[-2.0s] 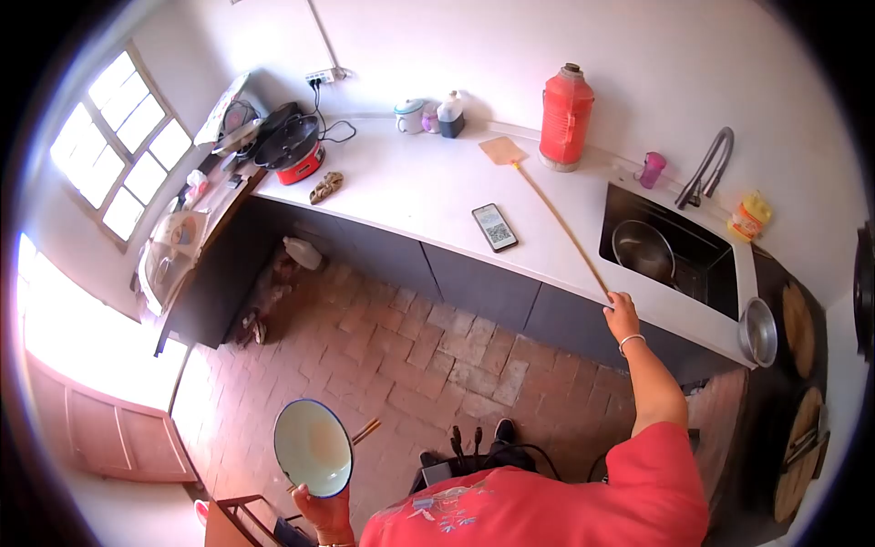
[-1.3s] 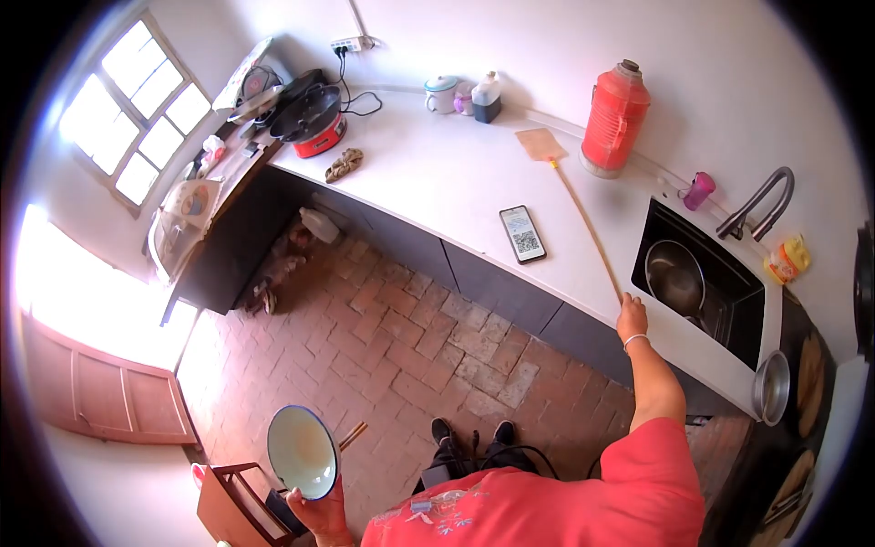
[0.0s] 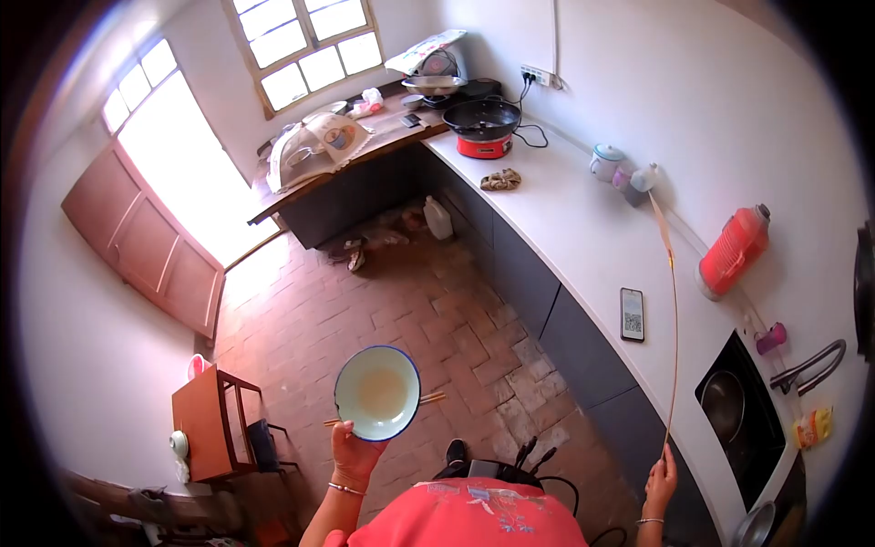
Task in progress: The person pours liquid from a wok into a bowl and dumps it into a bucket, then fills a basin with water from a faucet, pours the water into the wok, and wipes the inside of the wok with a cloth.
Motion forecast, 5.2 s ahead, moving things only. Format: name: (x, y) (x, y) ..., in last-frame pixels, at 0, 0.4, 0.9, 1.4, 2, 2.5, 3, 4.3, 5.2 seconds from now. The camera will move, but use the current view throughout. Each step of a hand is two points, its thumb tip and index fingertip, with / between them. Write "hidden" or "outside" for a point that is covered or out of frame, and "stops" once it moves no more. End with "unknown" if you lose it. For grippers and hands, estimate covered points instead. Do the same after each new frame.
fly swatter with long wooden handle: (675, 312) (667, 263) (681, 256) (701, 260) (708, 266) (756, 319) (564, 484) (586, 405) (583, 365)
enamel bowl with blue rim: (377, 392) (358, 401) (350, 385) (357, 380) (358, 379) (374, 374) (377, 362) (390, 363) (369, 373)
pair of wooden chopsticks: (424, 399) (402, 404) (394, 391) (400, 388) (401, 389) (416, 386) (418, 375) (430, 379) (409, 386)
left hand: (351, 423)/(368, 395) (335, 432)/(350, 402) (328, 415)/(339, 391) (334, 410)/(345, 386) (333, 408)/(345, 385) (347, 401)/(361, 378) (350, 389)/(363, 366) (363, 389)/(378, 365) (344, 403)/(360, 378)
right hand: (661, 461)/(665, 446) (661, 427)/(665, 411) (663, 425)/(669, 407) (670, 433)/(678, 416) (672, 438)/(680, 421) (691, 462)/(704, 446) outside/(612, 543) (618, 516)/(621, 500) (625, 493)/(628, 476)

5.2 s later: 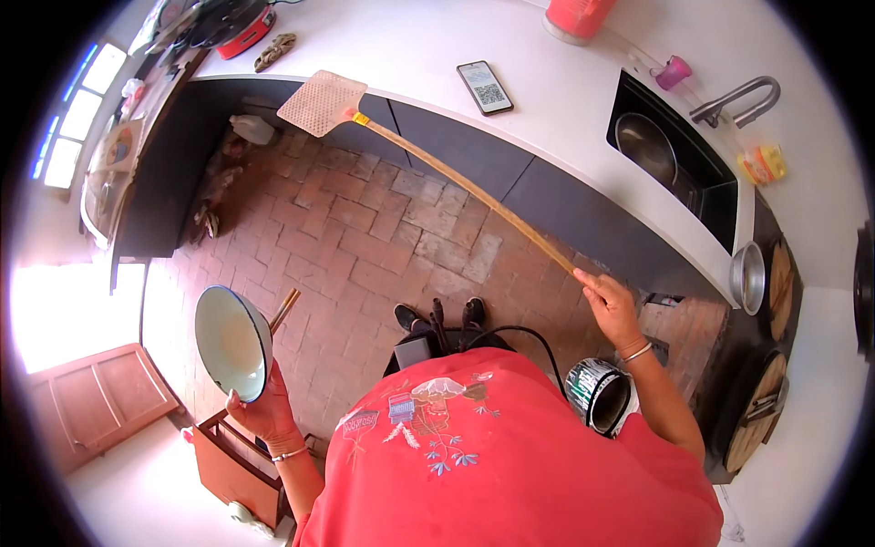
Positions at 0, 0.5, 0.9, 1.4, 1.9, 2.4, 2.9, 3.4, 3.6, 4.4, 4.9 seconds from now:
fly swatter with long wooden handle: (444, 168) (429, 150) (408, 142) (406, 136) (389, 154) (369, 157) (370, 137) (374, 125) (363, 120) (324, 39) hidden
enamel bowl with blue rim: (232, 343) (242, 337) (221, 307) (227, 307) (224, 298) (224, 301) (224, 304) (226, 304) (230, 305) (242, 297) (205, 301)
pair of wooden chopsticks: (276, 321) (286, 315) (262, 289) (265, 289) (264, 277) (264, 280) (263, 283) (265, 280) (269, 278) (277, 257) (229, 263)
left hand: (235, 393)/(231, 354) (240, 387)/(239, 346) (217, 353)/(217, 315) (221, 347)/(222, 317) (219, 343)/(218, 308) unknown
right hand: (588, 291)/(579, 271) (579, 273)/(569, 251) (556, 270)/(545, 246) (556, 254)/(544, 232) (549, 259)/(533, 238) (533, 252)/(516, 232) (535, 248)/(523, 226) (539, 232)/(527, 212) (541, 225)/(527, 206) (534, 126)/(520, 109) outside

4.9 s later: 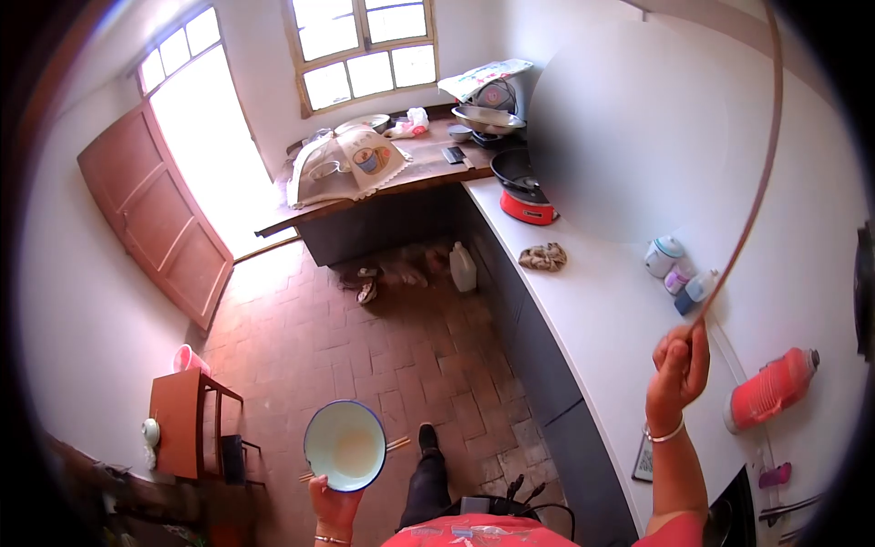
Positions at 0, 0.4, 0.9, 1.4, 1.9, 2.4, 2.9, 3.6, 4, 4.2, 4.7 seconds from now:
fly swatter with long wooden handle: (766, 171) (599, 170) (482, 188) (508, 265) (508, 286) (506, 307) (549, 314) (611, 356) (616, 340) (623, 338) (635, 318)
enamel bowl with blue rim: (344, 444) (294, 342) (282, 279) (308, 262) (330, 257) (336, 255) (339, 257) (372, 239) (387, 239) (404, 237) (442, 243)
pair of wooden chopsticks: (391, 446) (333, 359) (318, 301) (342, 283) (364, 279) (374, 278) (379, 279) (407, 264) (420, 267) (433, 267) (465, 273)
left hand: (325, 476)/(337, 445) (280, 389)/(286, 377) (269, 323)/(277, 313) (291, 301)/(303, 291) (311, 294)/(324, 283) (319, 291)/(334, 281) (323, 294)/(336, 284) (346, 269)/(363, 261) (360, 270)/(377, 262) (376, 266)/(392, 259) (409, 264)/(421, 256)
right hand: (680, 347)/(686, 320) (462, 193)/(460, 181) (513, 247)/(510, 239) (547, 318)/(541, 313) (556, 349)/(555, 340) (558, 384)/(559, 370) (567, 402)/(574, 395) (573, 447)/(584, 435) (587, 417)/(597, 405) (594, 412)/(605, 399) (636, 390)/(640, 375)

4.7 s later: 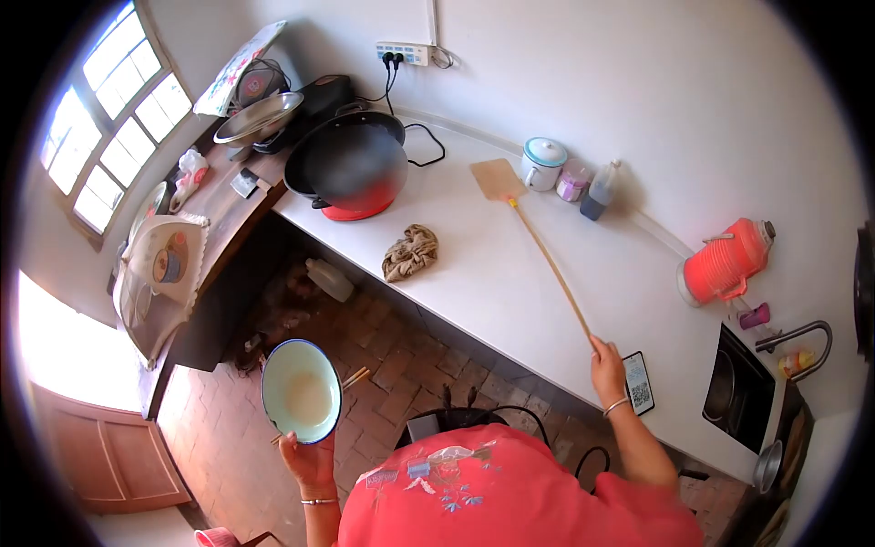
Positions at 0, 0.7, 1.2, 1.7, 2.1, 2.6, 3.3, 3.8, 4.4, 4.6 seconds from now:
fly swatter with long wooden handle: (544, 252) (566, 224) stops
enamel bowl with blue rim: (301, 391) (306, 350) (310, 282) (367, 255) (409, 253) (426, 254) stops
pair of wooden chopsticks: (347, 383) (349, 348) (265, 299) (323, 264) (358, 257) (364, 275) (358, 270) (414, 264) (520, 268) (525, 263)
crumpled brown cloth: (410, 252) (410, 252) (431, 258) (523, 260) stops
left hand: (292, 433)/(292, 402) (291, 388)/(298, 358) (291, 312)/(306, 297) (350, 281)/(365, 269) (388, 270)/(403, 267) (357, 263)/(375, 271) (336, 262)/(359, 259) (408, 251)/(429, 255) (358, 256)/(372, 251) (324, 268)/(336, 261)
right hand: (597, 354)/(594, 337) (452, 300)/(435, 278) (438, 283)/(433, 278) (479, 270)/(481, 262) (437, 259)/(435, 271) (449, 258)/(447, 266) (453, 266)/(449, 280) (451, 311)/(448, 305) (536, 302)/(541, 313) (539, 298)/(544, 309)

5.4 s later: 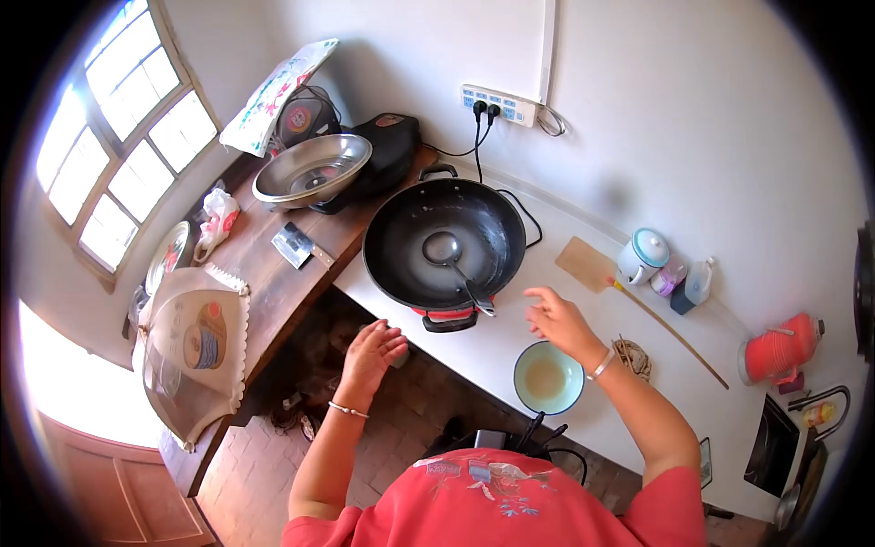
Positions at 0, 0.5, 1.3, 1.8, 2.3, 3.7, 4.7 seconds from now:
black electric wok with red base: (444, 245) (444, 246) (444, 248) (443, 249) (434, 261) (434, 271) (440, 270)
metal ladle with black handle: (461, 275) (459, 270) (485, 209) (474, 222) (510, 203) (462, 178) (498, 164)
left hand: (380, 327)/(387, 322) (435, 322)/(444, 322) (435, 322)/(443, 324) (434, 318)/(441, 318) (357, 310)/(372, 315) (342, 297)/(354, 307) (339, 283)/(347, 299)
right hand: (529, 312)/(529, 298) (482, 289)/(487, 285) (540, 296)/(541, 267) (505, 285)/(508, 274) (519, 274)/(522, 263) (493, 213)/(486, 211) (516, 219)/(512, 216)

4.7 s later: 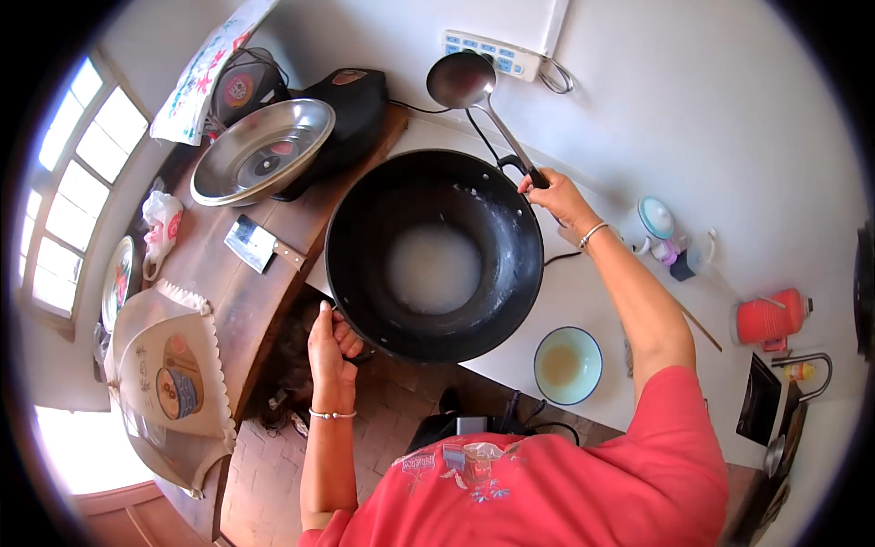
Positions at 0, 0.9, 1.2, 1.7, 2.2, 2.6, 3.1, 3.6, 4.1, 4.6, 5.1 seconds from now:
black electric wok with red base: (435, 256) (491, 273) (511, 284) (538, 302) (557, 315) (571, 322) (569, 323) (538, 305) (486, 285) (459, 269) (446, 258)
metal ladle with black handle: (500, 127) (586, 145) (602, 156) (630, 176) (651, 196) (662, 207) (661, 211) (636, 184) (584, 162) (547, 143) (527, 134)
left hand: (323, 301)/(337, 320) (394, 349)/(401, 364) (430, 378)/(434, 387) (483, 415)/(478, 418) (524, 438)/(512, 439) (548, 449)/(528, 450) (546, 447)/(526, 450) (473, 412)/(466, 411) (374, 346)/(383, 360) (343, 304)/(350, 319) (334, 287)/(339, 302)
right hand: (531, 197)/(524, 193) (583, 211)/(576, 203) (595, 218)/(590, 212) (616, 230)/(607, 223) (629, 244)/(623, 236) (634, 250)/(629, 243) (633, 252)/(628, 247) (615, 234)/(608, 229) (581, 221)/(576, 218) (552, 200)/(548, 201) (530, 188)/(528, 190)

